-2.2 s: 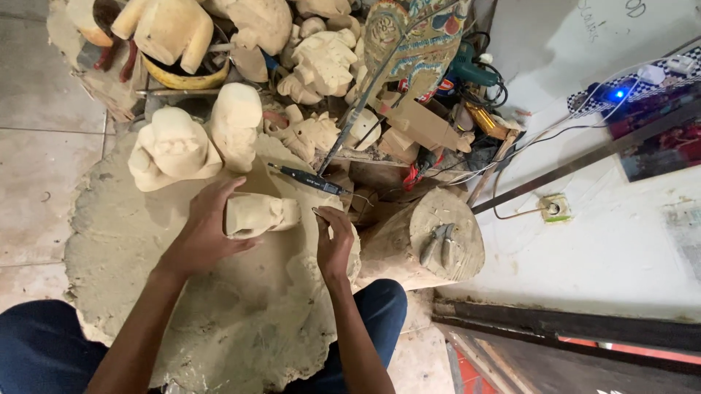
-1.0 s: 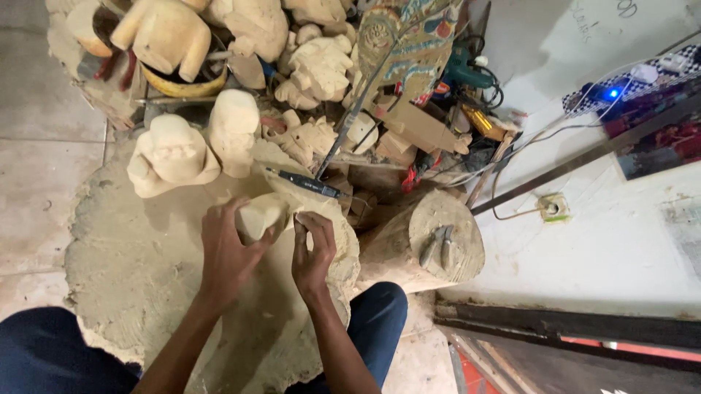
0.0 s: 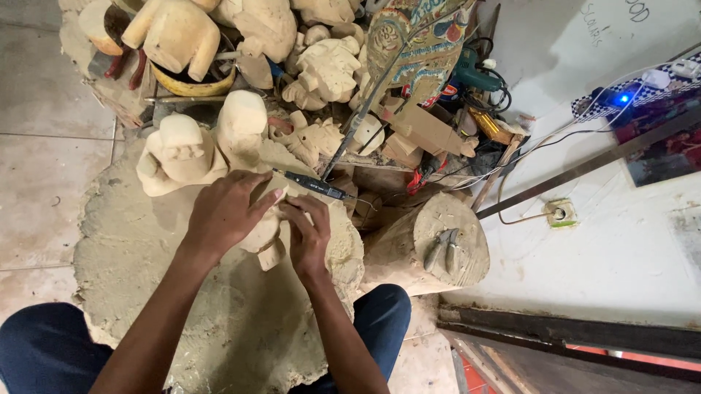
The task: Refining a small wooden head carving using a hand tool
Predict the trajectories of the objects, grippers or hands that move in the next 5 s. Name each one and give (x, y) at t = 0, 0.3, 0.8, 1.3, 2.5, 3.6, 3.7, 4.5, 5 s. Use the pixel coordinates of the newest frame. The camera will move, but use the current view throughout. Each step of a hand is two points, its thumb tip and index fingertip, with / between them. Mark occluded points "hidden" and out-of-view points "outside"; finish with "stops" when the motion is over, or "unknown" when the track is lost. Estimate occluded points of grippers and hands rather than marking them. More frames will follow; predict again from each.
right hand: (287, 208)/(280, 208) (287, 209)/(278, 205) (288, 209)/(281, 209) (299, 207)/(293, 205) (293, 206)/(287, 205) (294, 205)/(286, 206) (300, 203)/(295, 203) (294, 211)/(286, 212) (289, 208)/(281, 210)

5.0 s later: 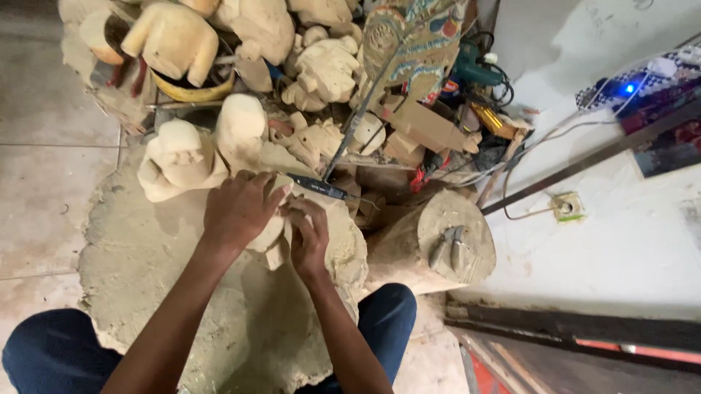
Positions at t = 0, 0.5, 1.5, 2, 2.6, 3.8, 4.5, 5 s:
small pale wooden head carving: (271, 227) (272, 229) (270, 210) (277, 209) (284, 209) (287, 217) (290, 214) (295, 212)
left hand: (283, 182)/(270, 176) (289, 186)/(273, 177) (269, 228)/(259, 160) (275, 234)/(270, 168) (289, 235)/(261, 165) (310, 238)/(270, 180) (303, 232)/(252, 174) (307, 232)/(259, 172)
right hand: (290, 211)/(282, 213) (299, 209)/(292, 207) (337, 209)/(336, 202) (291, 219)/(283, 217) (277, 233)/(268, 232) (287, 213)/(276, 210) (304, 222)/(291, 216) (295, 230)/(284, 222)

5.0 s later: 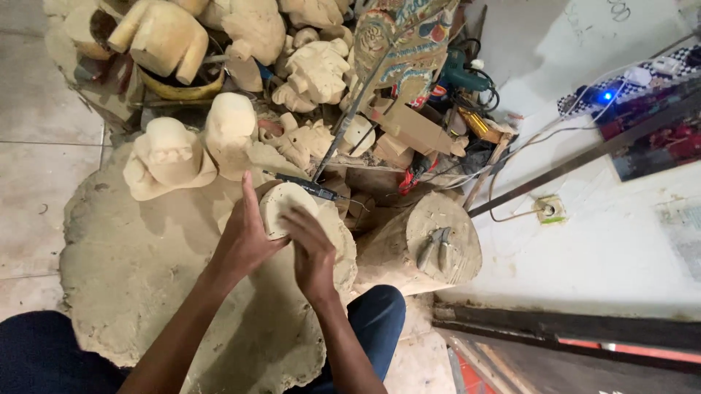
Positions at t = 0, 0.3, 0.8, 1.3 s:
right hand: (285, 228)/(274, 220) (284, 215)/(274, 205) (303, 208)/(293, 206) (307, 217)/(297, 211)

